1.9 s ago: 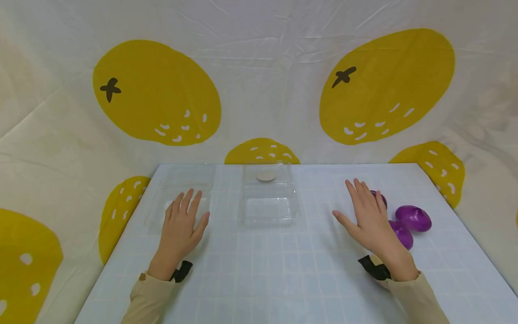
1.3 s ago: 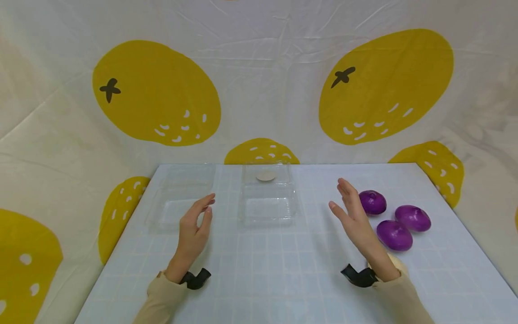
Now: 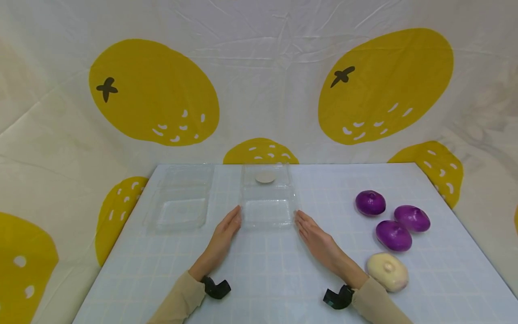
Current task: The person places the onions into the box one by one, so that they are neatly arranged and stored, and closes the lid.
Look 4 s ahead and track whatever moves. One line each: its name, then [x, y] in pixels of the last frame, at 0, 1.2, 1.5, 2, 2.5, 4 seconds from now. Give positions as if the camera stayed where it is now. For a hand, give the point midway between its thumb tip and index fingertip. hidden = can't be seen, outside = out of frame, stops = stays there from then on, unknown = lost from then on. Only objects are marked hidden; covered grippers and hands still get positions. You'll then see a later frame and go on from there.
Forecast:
clear plastic clamshell box with label: [267, 198] [271, 214] stops
left hand: [237, 214] [238, 230] [240, 229] stops
right hand: [302, 219] [310, 237] [312, 239] [323, 236] [375, 228] [386, 268]

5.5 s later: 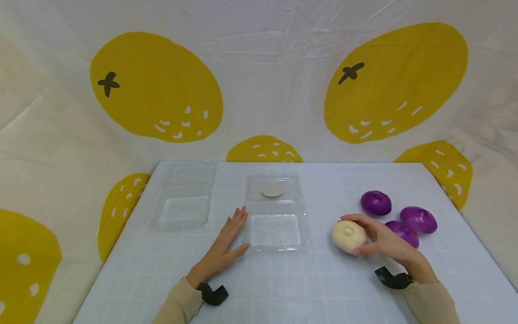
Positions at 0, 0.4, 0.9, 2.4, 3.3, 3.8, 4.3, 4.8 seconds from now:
white onion: [349, 236] [343, 223] [329, 209] [269, 214] [262, 222] stops
right hand: [350, 236] [342, 223] [328, 210] [266, 214] [260, 223] [261, 224] [261, 224] [263, 218]

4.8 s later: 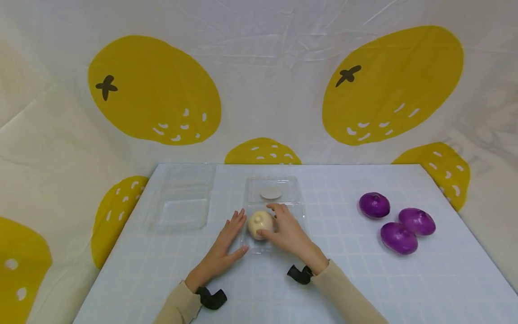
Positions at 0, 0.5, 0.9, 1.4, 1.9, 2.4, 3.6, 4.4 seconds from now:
right hand: [261, 220] [279, 203] [313, 182] [359, 172] [374, 180] [373, 195] [375, 203] [374, 197]

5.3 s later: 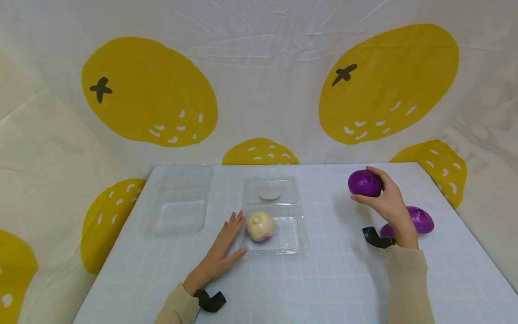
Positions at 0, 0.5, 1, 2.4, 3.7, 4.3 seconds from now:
purple onion: [365, 184] [354, 183] [334, 190] [293, 224] [287, 232] [287, 233]
right hand: [363, 181] [350, 180] [327, 189] [287, 227] [282, 238] [283, 235]

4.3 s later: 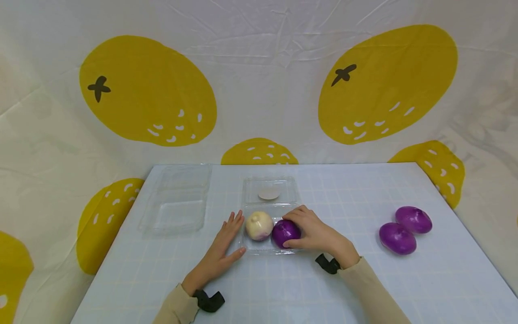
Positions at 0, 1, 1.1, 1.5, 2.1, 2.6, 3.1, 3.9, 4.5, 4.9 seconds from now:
right hand: [282, 235] [288, 216] [292, 209] [307, 197] [302, 202] [298, 203] [299, 202] [299, 201] [299, 208] [303, 206]

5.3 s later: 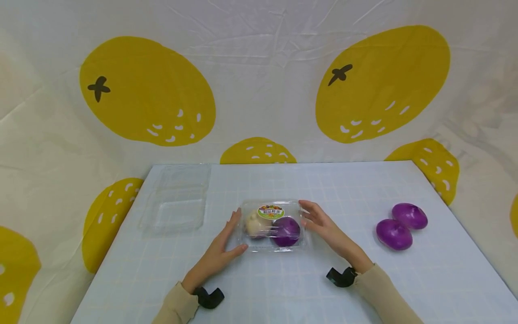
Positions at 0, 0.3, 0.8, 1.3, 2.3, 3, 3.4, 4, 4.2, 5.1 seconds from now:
clear plastic clamshell box with label: [271, 225] [272, 226] [272, 226] [272, 227] [272, 227] [272, 227] [272, 226] [272, 218] [272, 213] [272, 192]
white onion: [257, 224] [257, 224] [257, 224] [257, 224] [257, 224] [257, 224] [257, 224] [259, 215] [259, 211] [259, 191]
purple onion: [285, 231] [285, 231] [285, 231] [285, 231] [285, 231] [285, 231] [285, 231] [285, 222] [285, 218] [283, 197]
left hand: [242, 231] [236, 226] [239, 231] [239, 248] [246, 254] [245, 254] [245, 253] [246, 241] [247, 236] [248, 213]
right hand: [300, 212] [301, 216] [302, 222] [305, 246] [303, 254] [303, 254] [303, 254] [302, 244] [300, 238] [298, 209]

